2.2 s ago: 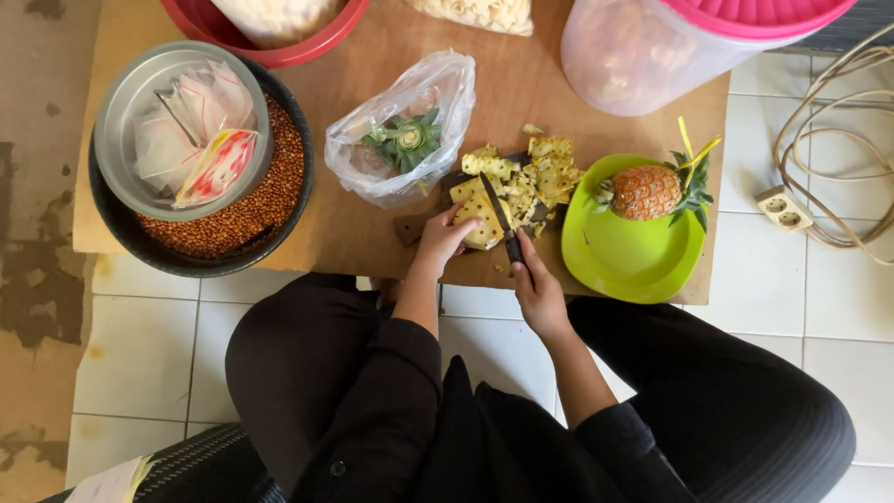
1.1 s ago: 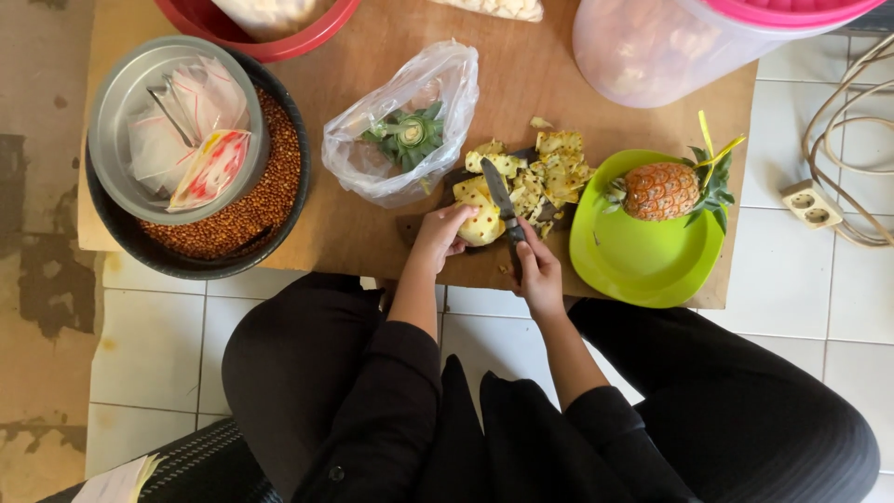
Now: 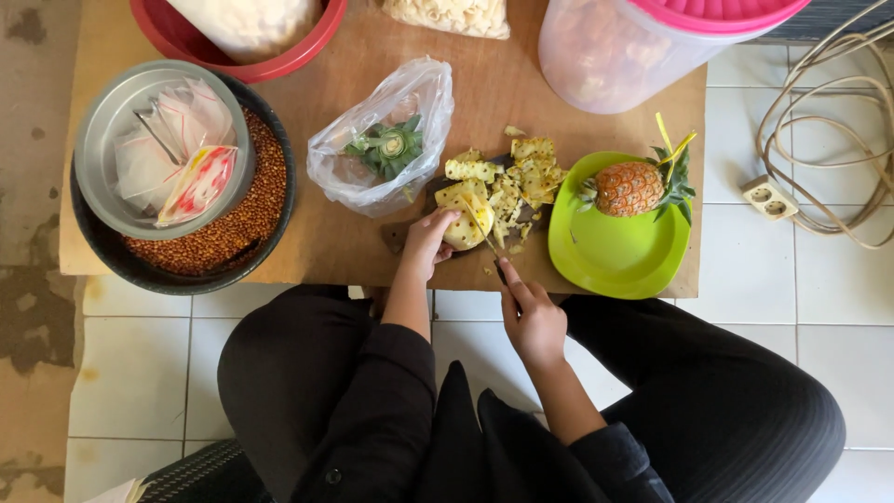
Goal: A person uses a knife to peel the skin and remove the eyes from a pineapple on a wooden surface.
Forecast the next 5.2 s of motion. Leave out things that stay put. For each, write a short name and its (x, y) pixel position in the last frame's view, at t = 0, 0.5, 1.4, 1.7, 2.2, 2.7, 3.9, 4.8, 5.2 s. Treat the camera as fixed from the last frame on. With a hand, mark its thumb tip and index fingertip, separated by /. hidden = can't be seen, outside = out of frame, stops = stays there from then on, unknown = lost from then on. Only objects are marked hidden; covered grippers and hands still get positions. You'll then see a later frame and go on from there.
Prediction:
black-handled knife: (493, 251) (488, 231) (504, 228) (507, 232) (502, 234) (491, 218) (493, 224) (507, 226) (502, 229)
right hand: (507, 289)/(502, 263) (495, 266)/(491, 248) (519, 259)/(516, 233) (524, 263)/(521, 238) (518, 263)/(515, 240) (505, 244)/(502, 223) (504, 252)/(503, 229) (530, 253)/(519, 232) (499, 261)/(512, 224)

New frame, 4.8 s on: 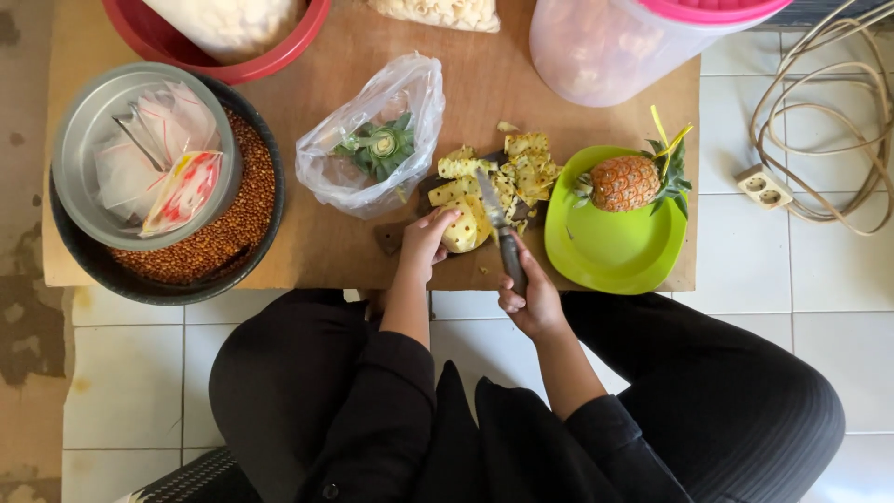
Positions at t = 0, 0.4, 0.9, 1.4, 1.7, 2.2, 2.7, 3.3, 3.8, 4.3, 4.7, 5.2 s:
black-handled knife: (500, 225) (495, 228) (495, 236) (508, 239) (502, 246) (492, 248) (488, 249) (496, 267) (501, 238) (493, 236) (485, 233) (475, 215)
left hand: (461, 210)/(441, 212) (457, 209)/(449, 220) (449, 204)/(423, 195) (474, 227)/(442, 198) (474, 230)/(454, 201) (468, 222)/(442, 190) stops
right hand: (524, 252)/(513, 230) (493, 261)/(505, 223) (505, 271)/(505, 244) (516, 273)/(522, 244) (512, 288)/(520, 257) (506, 289)/(511, 256) (497, 291)/(505, 253) (505, 304)/(510, 271) (518, 270)/(517, 243) (511, 266)/(508, 244) (501, 262)/(496, 241) (491, 246)/(491, 226)

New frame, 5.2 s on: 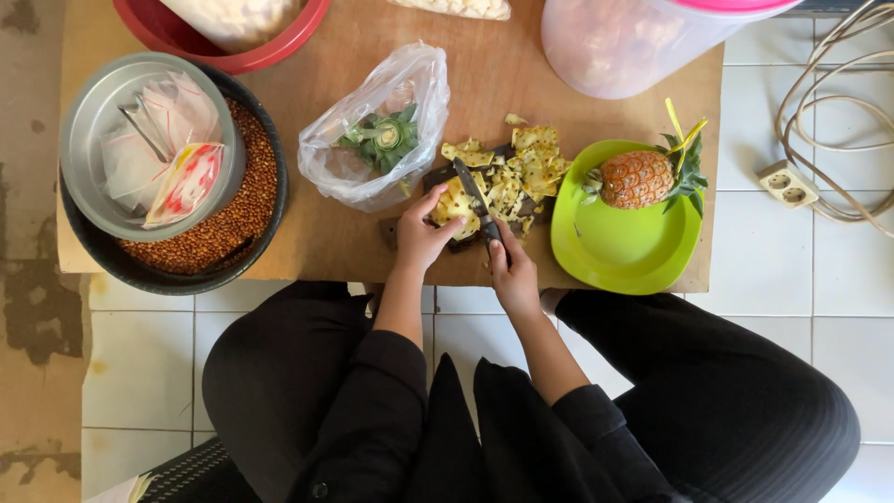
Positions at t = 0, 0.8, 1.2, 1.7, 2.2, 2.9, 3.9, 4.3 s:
black-handled knife: (481, 210) (490, 235) (495, 238) (492, 217) (488, 249) (481, 238) (498, 230) (489, 229)
right hand: (496, 242)/(497, 221) (498, 266)/(504, 242) (519, 261)/(507, 246) (487, 254)/(503, 215) (498, 289)/(506, 255) (499, 282)/(497, 247) (516, 264)/(519, 242) (508, 259)/(508, 240)

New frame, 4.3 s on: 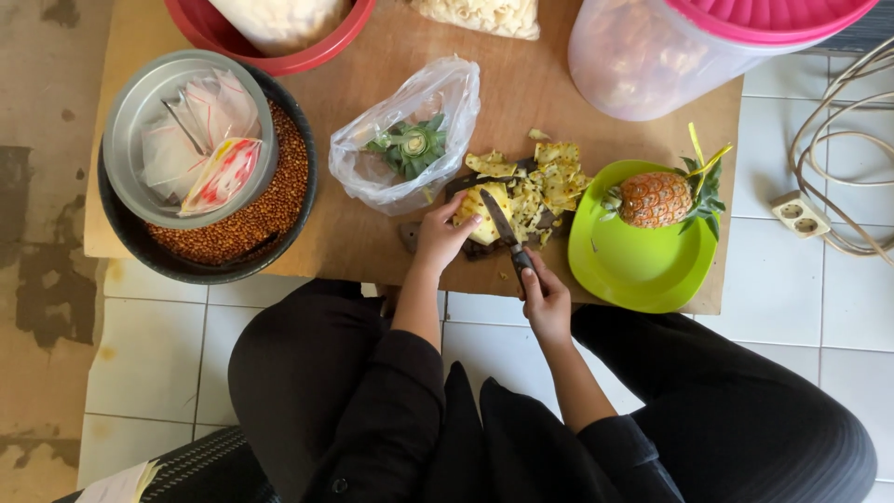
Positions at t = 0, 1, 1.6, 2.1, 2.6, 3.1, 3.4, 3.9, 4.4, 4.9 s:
black-handled knife: (510, 239) (541, 247) (512, 263) (513, 259) (517, 255) (514, 249) (505, 236) (517, 233) (507, 228) (497, 225)
left hand: (484, 220)/(467, 193) (483, 210)/(466, 203) (469, 203)/(462, 203) (471, 201)/(461, 201) (476, 200)/(470, 199) (484, 203)/(469, 202) (477, 200)/(463, 202) (471, 195)/(460, 198) (473, 196)/(459, 200) (481, 200)/(457, 201)
right hand: (527, 270)/(528, 251) (536, 270)/(554, 238) (523, 299)/(529, 272) (523, 302)/(530, 271) (527, 295)/(533, 264) (524, 286)/(529, 256) (515, 269)/(519, 241) (537, 266)/(532, 245) (521, 259)/(521, 238) (509, 256)/(513, 235)

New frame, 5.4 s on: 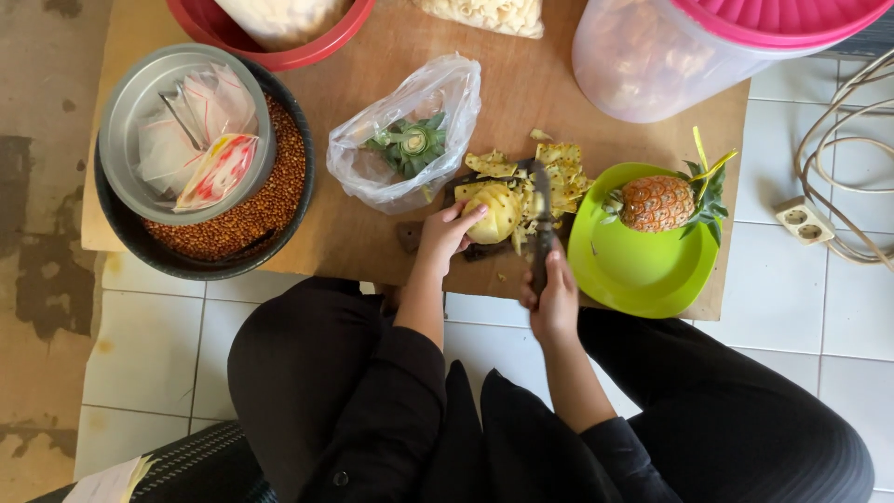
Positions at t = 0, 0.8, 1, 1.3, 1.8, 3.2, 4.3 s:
black-handled knife: (543, 224) (514, 253) (513, 250) (509, 250) (498, 230) (502, 230) (518, 225)
left hand: (487, 205)/(463, 201) (468, 198)/(457, 202) (473, 199)/(457, 202) (484, 206)/(458, 204) stops
right hand: (555, 249)/(550, 234) (525, 297)/(532, 264) (523, 298)/(530, 265) (517, 297)/(524, 263) (509, 268)/(513, 234) (514, 266)/(517, 243) (535, 261)/(532, 233)

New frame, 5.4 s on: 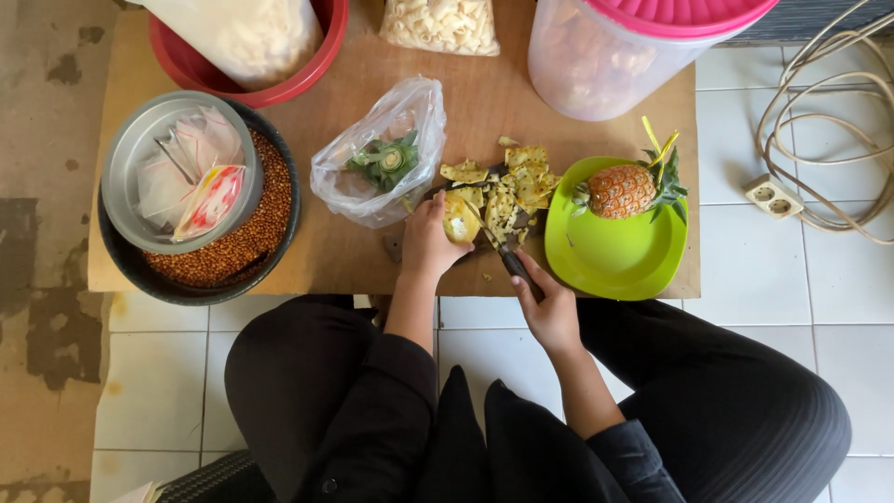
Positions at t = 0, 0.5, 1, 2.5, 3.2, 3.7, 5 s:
black-handled knife: (499, 246) (502, 223) (501, 226) (480, 248) (480, 243) (478, 247) (507, 239)
left hand: (468, 249)/(442, 193) (472, 248)/(455, 202) (473, 242)/(452, 199) (478, 234)/(441, 205) (481, 240)/(452, 213) (480, 243)/(451, 212) (478, 243)/(447, 206)
right hand: (513, 278)/(520, 252) (502, 251)/(514, 218) (525, 262)/(520, 239) (507, 290)/(495, 263) (503, 286)/(492, 254) (492, 285)/(485, 255) (528, 271)/(526, 252)

